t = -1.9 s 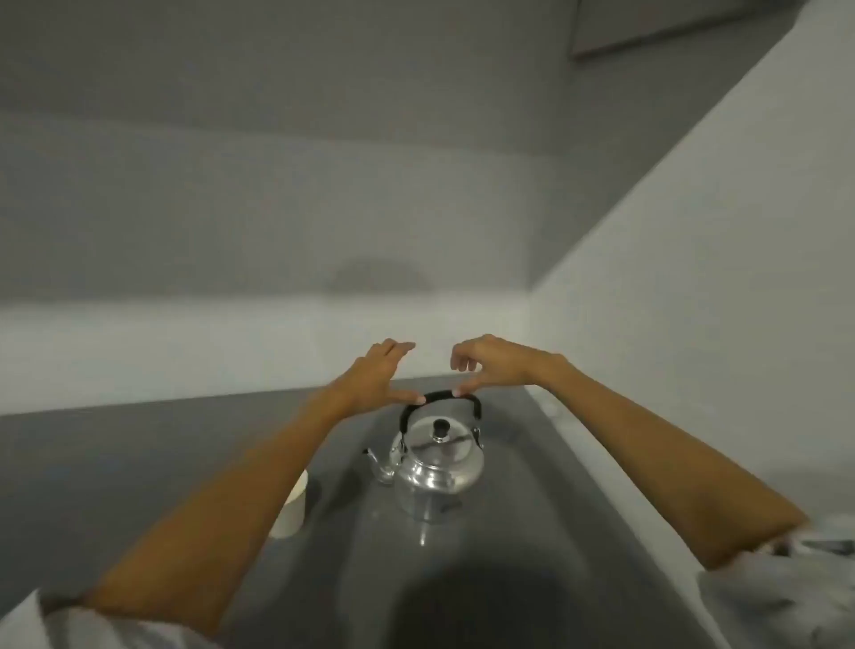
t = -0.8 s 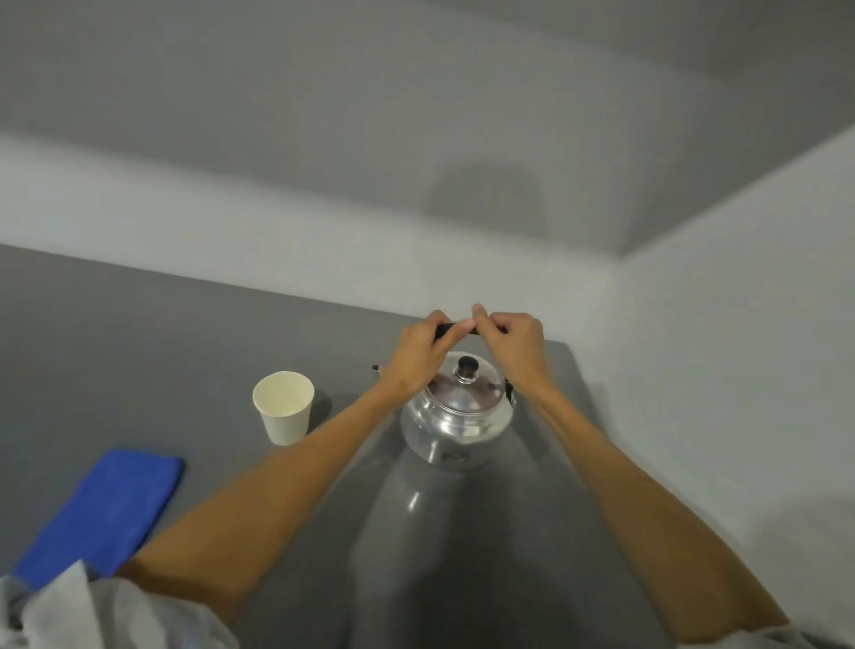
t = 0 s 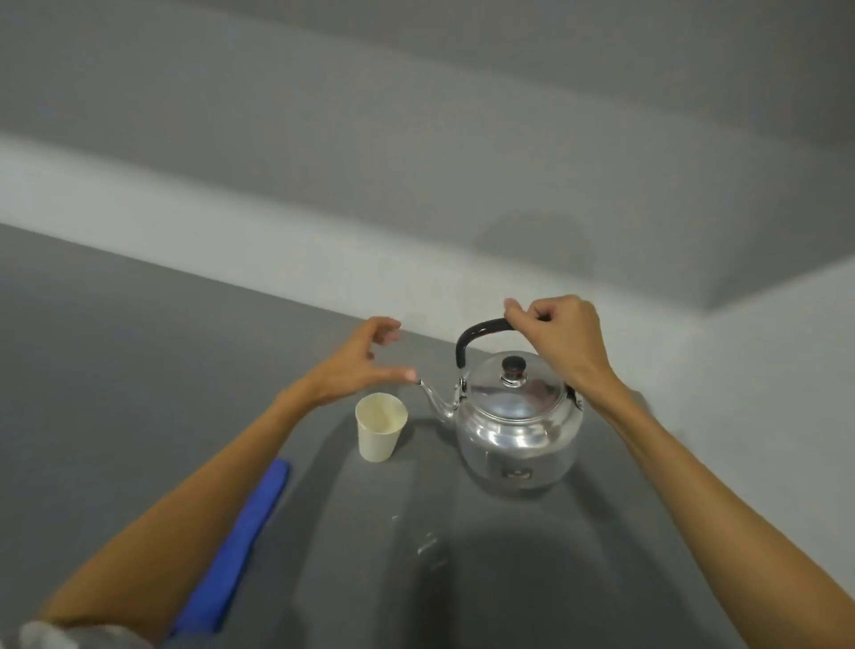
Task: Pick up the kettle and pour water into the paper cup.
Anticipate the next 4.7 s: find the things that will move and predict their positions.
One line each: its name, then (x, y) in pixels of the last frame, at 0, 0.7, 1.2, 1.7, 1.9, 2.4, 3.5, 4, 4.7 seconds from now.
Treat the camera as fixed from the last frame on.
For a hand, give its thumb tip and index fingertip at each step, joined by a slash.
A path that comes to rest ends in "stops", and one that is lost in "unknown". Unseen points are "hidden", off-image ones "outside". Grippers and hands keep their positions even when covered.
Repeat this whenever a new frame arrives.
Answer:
silver kettle with black handle: (517, 424) (486, 437) (486, 433) (494, 433) stops
left hand: (417, 374)/(402, 329) (400, 453)/(383, 404) stops
right hand: (507, 303)/(548, 341) (462, 337)/(501, 364) (465, 338)/(503, 363) (469, 339)/(507, 365) (472, 338)/(510, 363) stops

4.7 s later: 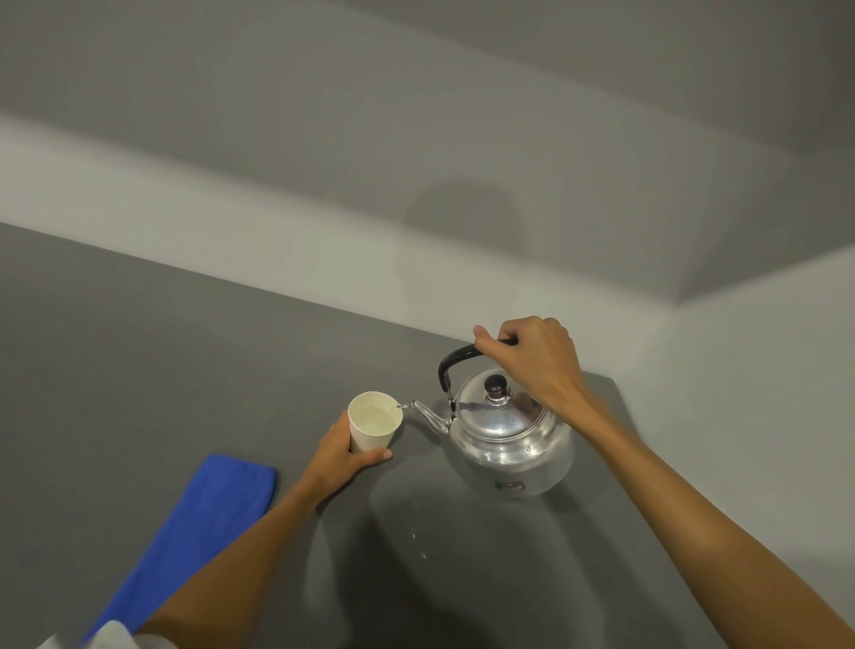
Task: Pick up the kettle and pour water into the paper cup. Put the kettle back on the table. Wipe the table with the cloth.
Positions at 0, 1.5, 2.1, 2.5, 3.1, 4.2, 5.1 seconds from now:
silver kettle with black handle: (509, 434) (543, 484) (522, 471) (520, 459) (531, 461) stops
folded blue cloth: (191, 538) (191, 538) (191, 538) (191, 538) (191, 538) (191, 538) (209, 553)
left hand: (394, 451)/(373, 406) (370, 477)/(373, 415) (519, 392)/(514, 381) (538, 387)/(529, 400) (551, 387)/(539, 404) (506, 406)/(491, 381) (176, 587)/(140, 571)
right hand: (478, 331)/(519, 360) (565, 384)/(603, 422) (555, 390)/(578, 418) (550, 378)/(558, 403) (563, 380)/(571, 409) (548, 390)/(545, 381) (232, 469)/(263, 459)

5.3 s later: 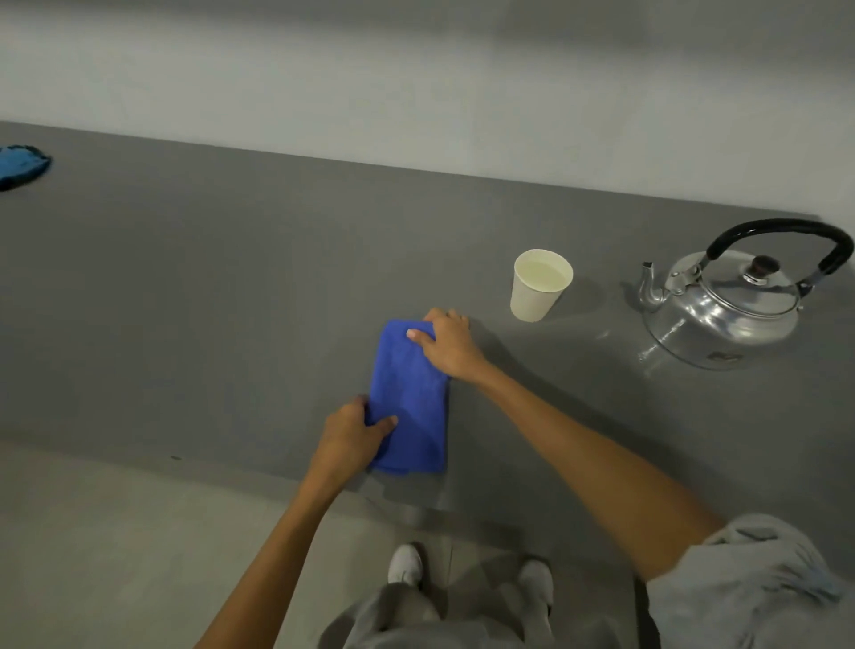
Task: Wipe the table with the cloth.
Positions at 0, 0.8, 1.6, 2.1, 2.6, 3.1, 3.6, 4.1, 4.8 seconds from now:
folded blue cloth: (410, 396) (497, 434) (547, 475) (513, 419) (650, 465) (583, 445) (713, 476) (593, 449) (602, 363)
left hand: (394, 414)/(380, 412) (481, 474)/(457, 453) (448, 396)/(435, 355) stops
right hand: (411, 328)/(425, 331) (519, 365)/(506, 347) (516, 440)/(535, 395) (477, 389)/(488, 348) (621, 423)/(626, 383) (542, 418)/(542, 373) (669, 435)/(675, 396) (543, 426)/(544, 375) (572, 340)/(578, 302)

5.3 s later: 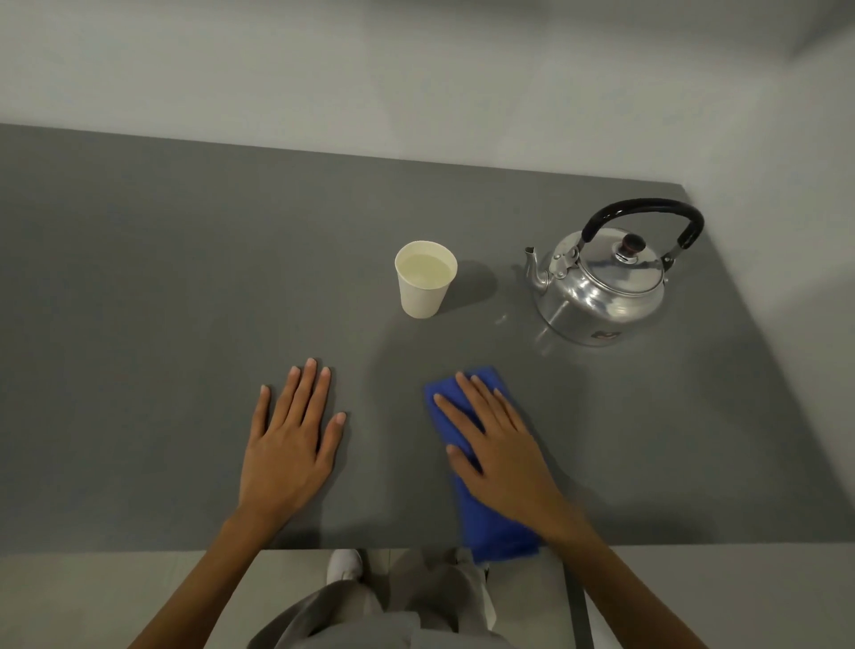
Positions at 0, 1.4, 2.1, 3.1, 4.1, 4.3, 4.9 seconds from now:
folded blue cloth: (485, 464) (539, 399) (426, 466) (551, 505) (503, 512) (565, 482) (396, 479)
left hand: (340, 416)/(323, 370) (339, 417)/(322, 370) (339, 417)/(319, 370) (340, 419)/(322, 370) (339, 418)/(321, 370) (338, 417)/(321, 370) (303, 415)/(318, 399)
right hand: (448, 443)/(443, 391) (508, 378)/(507, 333) (379, 443)/(372, 393) (511, 482)/(500, 430) (466, 512)/(454, 453) (527, 454)/(516, 405) (354, 460)/(342, 410)

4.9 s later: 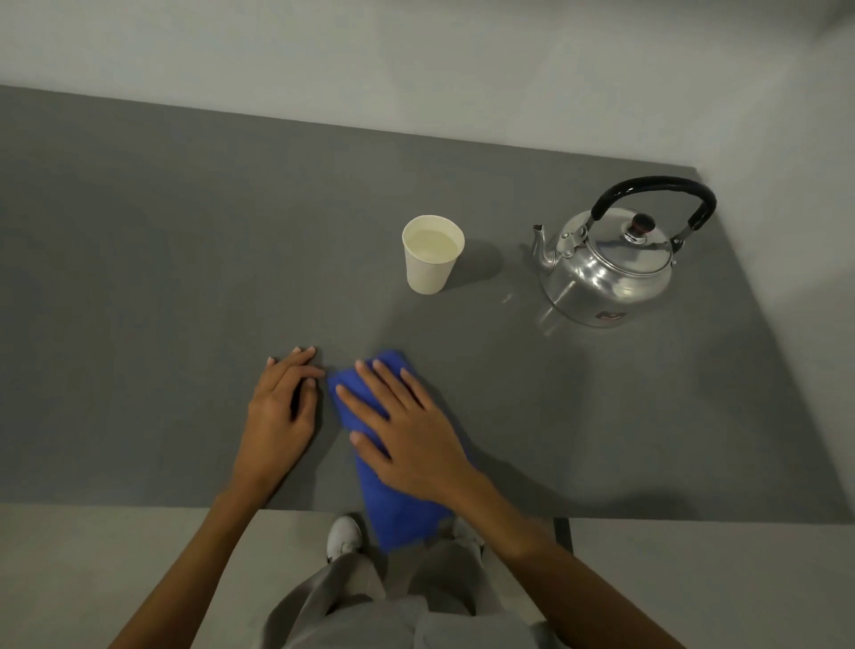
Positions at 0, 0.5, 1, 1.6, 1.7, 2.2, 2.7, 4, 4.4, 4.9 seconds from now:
folded blue cloth: (398, 448) (406, 391) (424, 385) (313, 417) (313, 384) (451, 444) (313, 385) (307, 343) (354, 437) (296, 458)
left hand: (309, 384)/(324, 369) (312, 375)/(323, 354) (457, 363)/(430, 321) (348, 397)/(316, 348) (350, 358)/(310, 319) (485, 440)/(470, 385) (348, 369)/(326, 320) (346, 332)/(322, 285) (393, 442)/(386, 381) (316, 460)/(294, 397)
right hand: (358, 429)/(347, 380) (372, 360)/(373, 321) (511, 388)/(515, 350) (518, 387)/(521, 349) (519, 387)/(522, 350) (519, 386)/(524, 350) (519, 387)/(522, 351) (518, 387)/(521, 350) (510, 385)/(517, 347) (279, 381)/(301, 353)

